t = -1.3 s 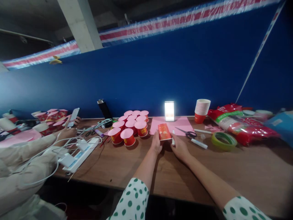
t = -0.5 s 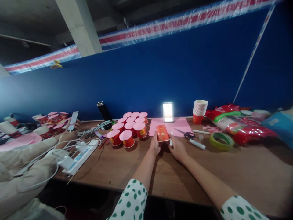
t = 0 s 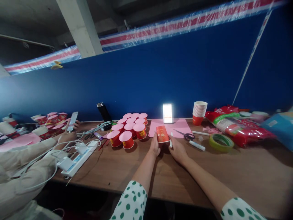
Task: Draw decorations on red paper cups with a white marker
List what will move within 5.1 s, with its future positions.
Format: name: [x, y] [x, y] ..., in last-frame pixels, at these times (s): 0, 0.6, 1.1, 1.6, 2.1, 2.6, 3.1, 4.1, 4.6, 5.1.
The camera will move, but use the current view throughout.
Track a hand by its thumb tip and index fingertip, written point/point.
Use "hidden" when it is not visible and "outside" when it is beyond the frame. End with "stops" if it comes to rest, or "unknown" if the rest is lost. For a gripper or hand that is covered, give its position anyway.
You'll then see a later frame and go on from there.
white marker: [171, 142] [171, 142] [171, 142] [171, 142] [171, 142] [172, 142] [177, 132] [178, 136] stops
right hand: [170, 145]/[167, 135] [170, 145]/[167, 135] [170, 145]/[167, 135] [170, 146]/[167, 135] [170, 145]/[167, 135] [171, 145]/[167, 135] [175, 133]/[172, 127] [176, 136]/[174, 134] stops

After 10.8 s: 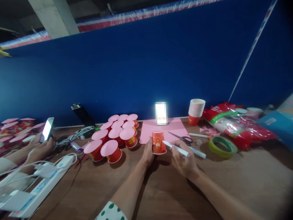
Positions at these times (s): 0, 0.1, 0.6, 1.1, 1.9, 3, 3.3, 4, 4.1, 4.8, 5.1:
white marker: [175, 149] [175, 149] [174, 149] [173, 148] [175, 147] [175, 147] [175, 148] [174, 149] [175, 148] [180, 144] [173, 149]
right hand: [173, 147]/[171, 147] [173, 147]/[171, 147] [172, 149]/[170, 146] [171, 148]/[169, 146] [174, 146]/[171, 145] [173, 147]/[170, 145] [173, 147]/[170, 147] [173, 148]/[170, 148] [173, 148]/[170, 147] [176, 146]/[173, 140] [169, 150]/[166, 143]

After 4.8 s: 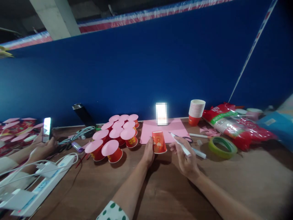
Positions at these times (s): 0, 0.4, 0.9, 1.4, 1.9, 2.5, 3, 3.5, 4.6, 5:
red paper cup: [159, 142] [156, 140] [159, 138] [159, 136] [160, 137] [154, 137] [154, 137] [154, 137] [156, 137] [157, 137]
white marker: [180, 144] [174, 149] [175, 146] [175, 146] [176, 145] [169, 153] [169, 153] [168, 153] [171, 150] [173, 148]
left hand: [152, 137]/[160, 139] [149, 136]/[157, 136] [156, 139]/[157, 134] [155, 138]/[159, 135] [159, 140]/[161, 137] [147, 136]/[158, 136] [148, 136]/[158, 136] [148, 136]/[158, 136] [150, 137]/[160, 138] [152, 138]/[161, 138]
right hand: [176, 146]/[174, 140] [170, 150]/[166, 143] [172, 146]/[169, 140] [171, 147]/[169, 140] [173, 145]/[170, 139] [166, 159]/[161, 148] [167, 158]/[162, 147] [166, 159]/[161, 148] [168, 154]/[164, 144] [170, 151]/[167, 142]

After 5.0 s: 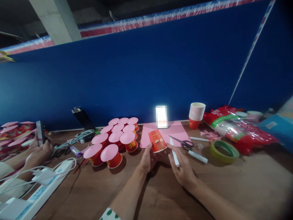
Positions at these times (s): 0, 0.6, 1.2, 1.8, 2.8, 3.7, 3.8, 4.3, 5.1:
red paper cup: [157, 141] [157, 142] [159, 140] [160, 141] [163, 143] stops
white marker: [174, 153] [174, 153] [175, 151] [179, 150] [179, 149] stops
left hand: [152, 142]/[162, 142] [153, 143]/[162, 142] [155, 143]/[160, 141] [158, 144]/[160, 141] [161, 146]/[162, 142] stops
right hand: [171, 155]/[167, 146] [171, 156]/[167, 147] [172, 153]/[168, 145] [176, 151]/[172, 143] [177, 151]/[174, 145] [176, 152]/[171, 146] stops

